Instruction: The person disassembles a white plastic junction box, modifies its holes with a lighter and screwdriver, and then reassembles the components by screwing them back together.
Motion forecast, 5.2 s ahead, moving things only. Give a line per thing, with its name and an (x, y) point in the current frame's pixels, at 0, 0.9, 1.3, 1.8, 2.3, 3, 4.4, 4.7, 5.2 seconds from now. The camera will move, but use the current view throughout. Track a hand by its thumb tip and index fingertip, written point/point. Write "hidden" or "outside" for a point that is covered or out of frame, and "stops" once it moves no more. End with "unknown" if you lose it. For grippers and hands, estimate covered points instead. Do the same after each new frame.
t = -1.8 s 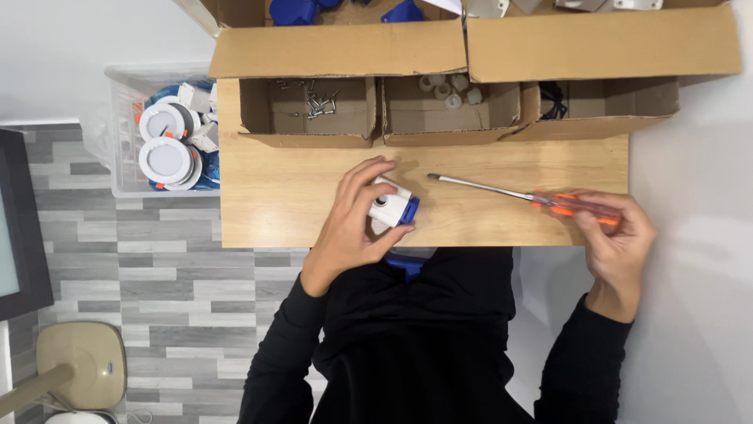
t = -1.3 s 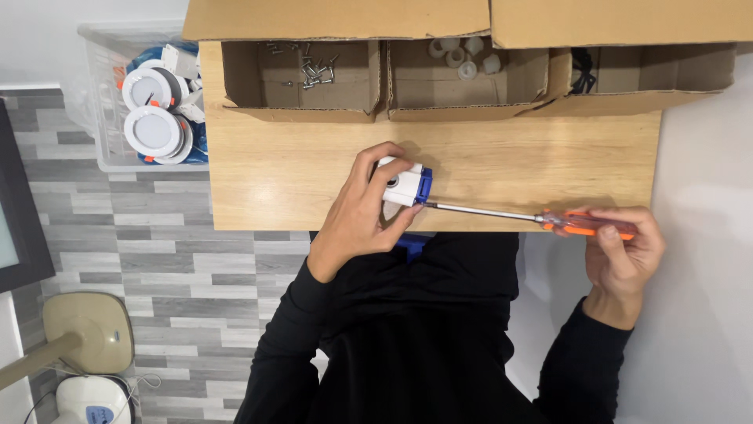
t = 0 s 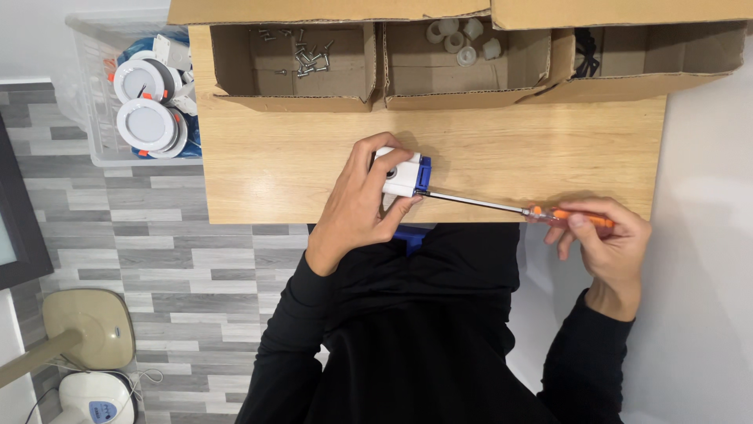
right hand: (571, 214)/(565, 207) (559, 226)/(577, 210) (566, 222)/(565, 209) (571, 212)/(563, 208) (585, 212)/(567, 203) (579, 205)/(565, 207) (576, 216)/(573, 210) (562, 231)/(580, 214) (569, 227)/(572, 218)

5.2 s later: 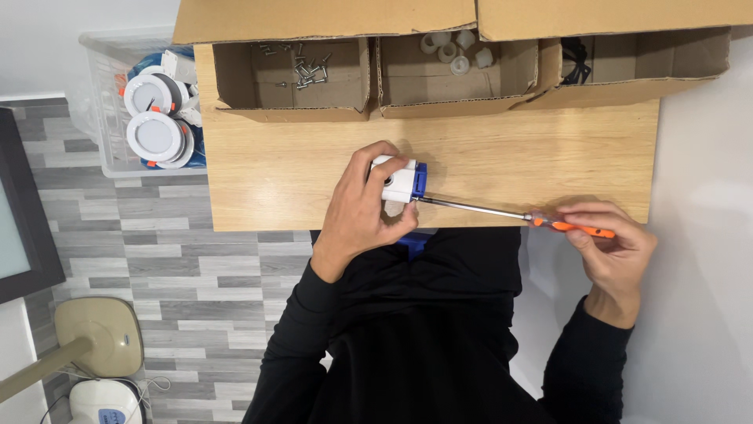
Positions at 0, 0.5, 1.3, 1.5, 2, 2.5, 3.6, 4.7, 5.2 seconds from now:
white junction box with blue lid: (401, 180) (400, 180) (395, 185) (395, 185) (395, 185) (395, 185) (395, 185) (401, 195) (405, 200)
orange-handled screwdriver: (524, 217) (532, 219) (578, 201) (602, 190) (611, 183) (615, 176) (563, 196) (537, 210) (532, 218)
left hand: (414, 199)/(404, 160) (421, 199)/(404, 159) (307, 334)/(430, 243) (281, 365)/(388, 273) (313, 289)/(363, 243) (357, 362)/(390, 322) (372, 219)/(360, 213) (411, 214)/(398, 193) (421, 221)/(403, 172)
right hand: (565, 230)/(568, 221) (569, 238)/(579, 234) (607, 222)/(628, 202) (626, 213)/(640, 188) (633, 204)/(630, 189) (633, 201)/(633, 177) (630, 211)/(633, 205) (600, 220)/(601, 210) (594, 227)/(593, 215)

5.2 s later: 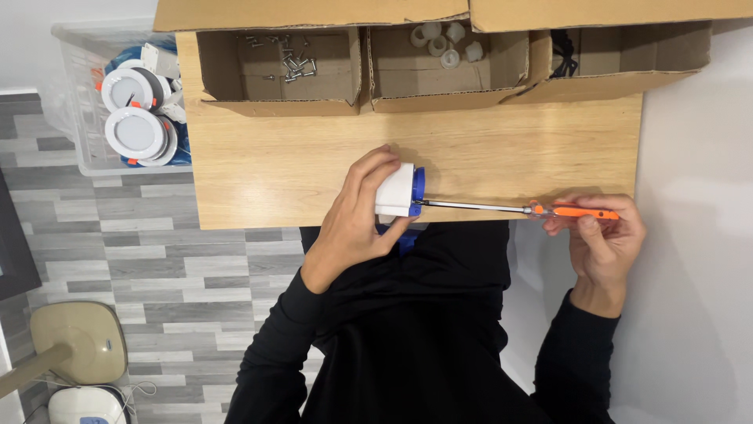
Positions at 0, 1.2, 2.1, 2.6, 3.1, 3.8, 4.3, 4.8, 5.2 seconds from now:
white junction box with blue lid: (399, 191) (401, 195) (400, 212) (400, 211) (400, 206) (402, 208) (401, 212) (401, 207) (403, 202)
orange-handled screwdriver: (524, 210) (512, 218) (508, 227) (506, 232) (504, 236) (507, 231) (507, 235) stops
left hand: (416, 212)/(398, 162) (420, 219)/(402, 166) (421, 237)/(407, 185) (421, 238)/(408, 184) (417, 233)/(406, 182) (420, 235)/(409, 184) (421, 241)/(409, 189) (420, 236)/(408, 184) (421, 229)/(409, 178)
right hand: (585, 217)/(583, 205) (563, 213)/(550, 217) (542, 244)/(552, 232) (549, 243)/(546, 235) (565, 242)/(543, 243) (560, 235)/(552, 231) (561, 242)/(544, 240) (568, 250)/(549, 242) (540, 261)/(558, 249)

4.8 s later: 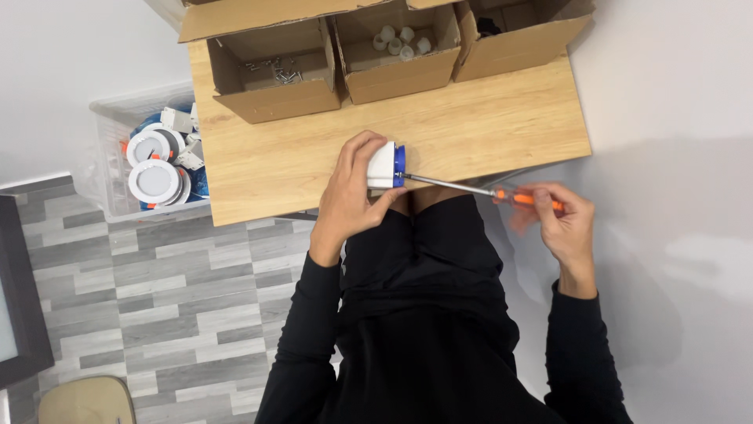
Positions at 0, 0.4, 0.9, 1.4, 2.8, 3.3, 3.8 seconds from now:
orange-handled screwdriver: (488, 193) (493, 192) (496, 190) (496, 190) (504, 188) stops
left hand: (406, 191)/(385, 140) (407, 187)/(387, 137) (408, 178)/(384, 135) (407, 179)/(384, 136) (413, 178)/(408, 156) (373, 128)/(373, 127) (310, 48)/(298, 34)
right hand: (540, 186)/(524, 187) (521, 207)/(534, 192) (529, 195)/(535, 184) (532, 190)/(530, 184) (541, 199)/(546, 191) (545, 197)/(551, 186) (551, 197)/(553, 186)

